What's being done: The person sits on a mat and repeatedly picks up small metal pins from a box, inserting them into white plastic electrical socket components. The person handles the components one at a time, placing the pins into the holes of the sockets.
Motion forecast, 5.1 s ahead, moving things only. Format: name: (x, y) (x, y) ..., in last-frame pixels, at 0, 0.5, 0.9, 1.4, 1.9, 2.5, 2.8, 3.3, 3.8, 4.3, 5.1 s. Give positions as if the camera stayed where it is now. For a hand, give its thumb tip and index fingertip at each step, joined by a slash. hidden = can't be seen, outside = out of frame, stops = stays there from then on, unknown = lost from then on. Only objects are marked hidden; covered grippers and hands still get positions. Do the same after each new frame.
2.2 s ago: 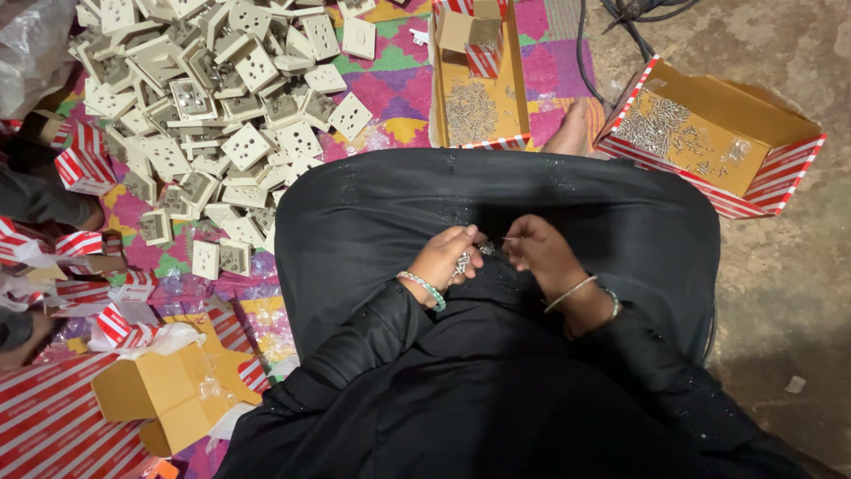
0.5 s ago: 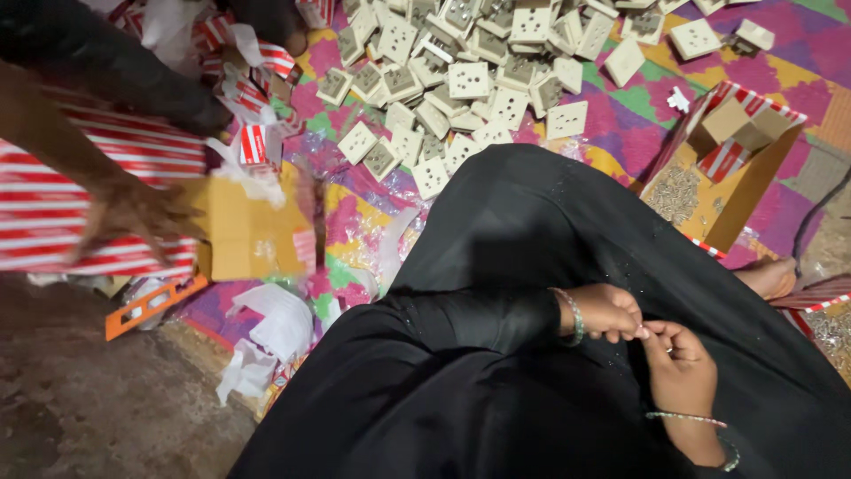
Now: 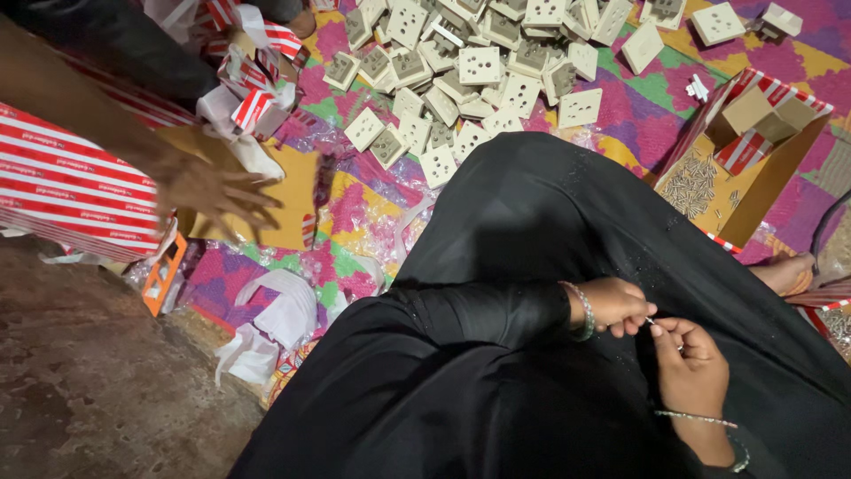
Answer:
handful of small metal pins: hidden hidden hidden hidden hidden hidden hidden hidden (634, 314) (633, 307) (631, 295)
left hand: (657, 313)/(644, 322) (660, 320)/(646, 326) (655, 317)/(641, 326) (641, 315)/(627, 326) (636, 309)/(627, 326) (647, 313)/(638, 320) (651, 299)/(634, 317) (653, 316)/(641, 327) (674, 306)/(665, 316) (676, 297)/(665, 304) (672, 282)/(654, 303)
right hand: (656, 327)/(656, 326) (659, 328)/(661, 329) (654, 330)/(657, 328) (655, 333)/(658, 331) (656, 334)/(655, 330) (656, 331)/(657, 327) (688, 342)/(687, 337) (754, 406)/(748, 376) (839, 330)/(828, 306) outside/(845, 186) (780, 218)/(789, 197)

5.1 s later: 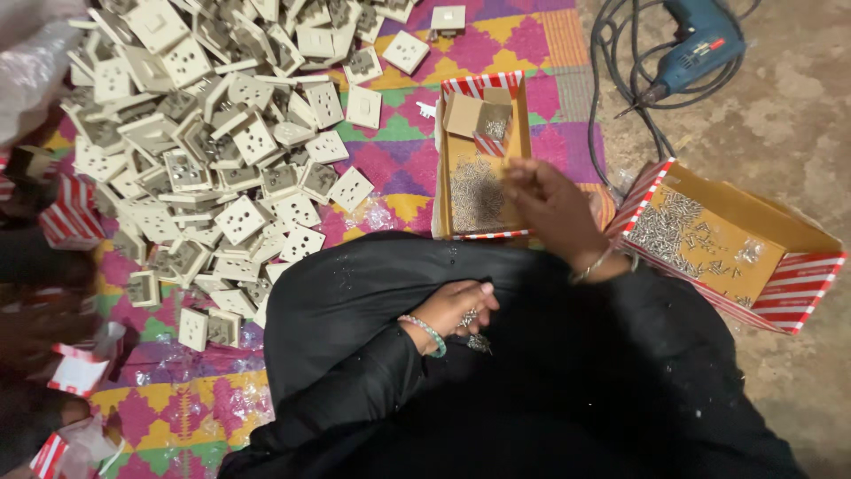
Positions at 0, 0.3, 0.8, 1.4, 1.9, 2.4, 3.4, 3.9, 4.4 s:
handful of small metal pins: (468, 318) (462, 327) (457, 336) (463, 329) (467, 337) (469, 326) (476, 317) (470, 324) (465, 339)
left hand: (488, 286)/(492, 308) (468, 285)/(479, 308) (446, 297)/(475, 312) (460, 296)/(483, 310) (476, 310)/(484, 312) (485, 304)/(483, 308) (490, 291)/(489, 298) (480, 293)/(488, 307) (479, 307)/(487, 318)
right hand: (509, 193)/(509, 168) (476, 343)/(469, 324) (460, 371)/(457, 358) (467, 358)/(461, 347) (492, 311)/(495, 307) (486, 312)/(485, 306) (487, 312)/(486, 305) (497, 326)/(500, 321) (497, 321)/(499, 315)

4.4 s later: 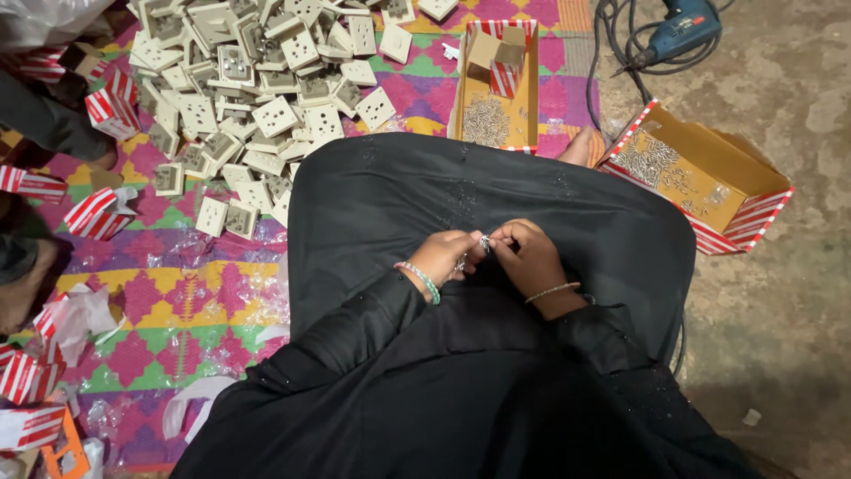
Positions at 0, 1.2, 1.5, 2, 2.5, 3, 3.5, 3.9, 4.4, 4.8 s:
right hand: (494, 242)/(496, 237) (513, 237)/(509, 229) (490, 242)/(487, 238) (493, 236)/(492, 237) (500, 251)/(499, 246) (499, 254)/(497, 252) (499, 243)/(498, 239) (500, 255)/(496, 250) (501, 241)/(502, 242) (505, 252)/(500, 252)

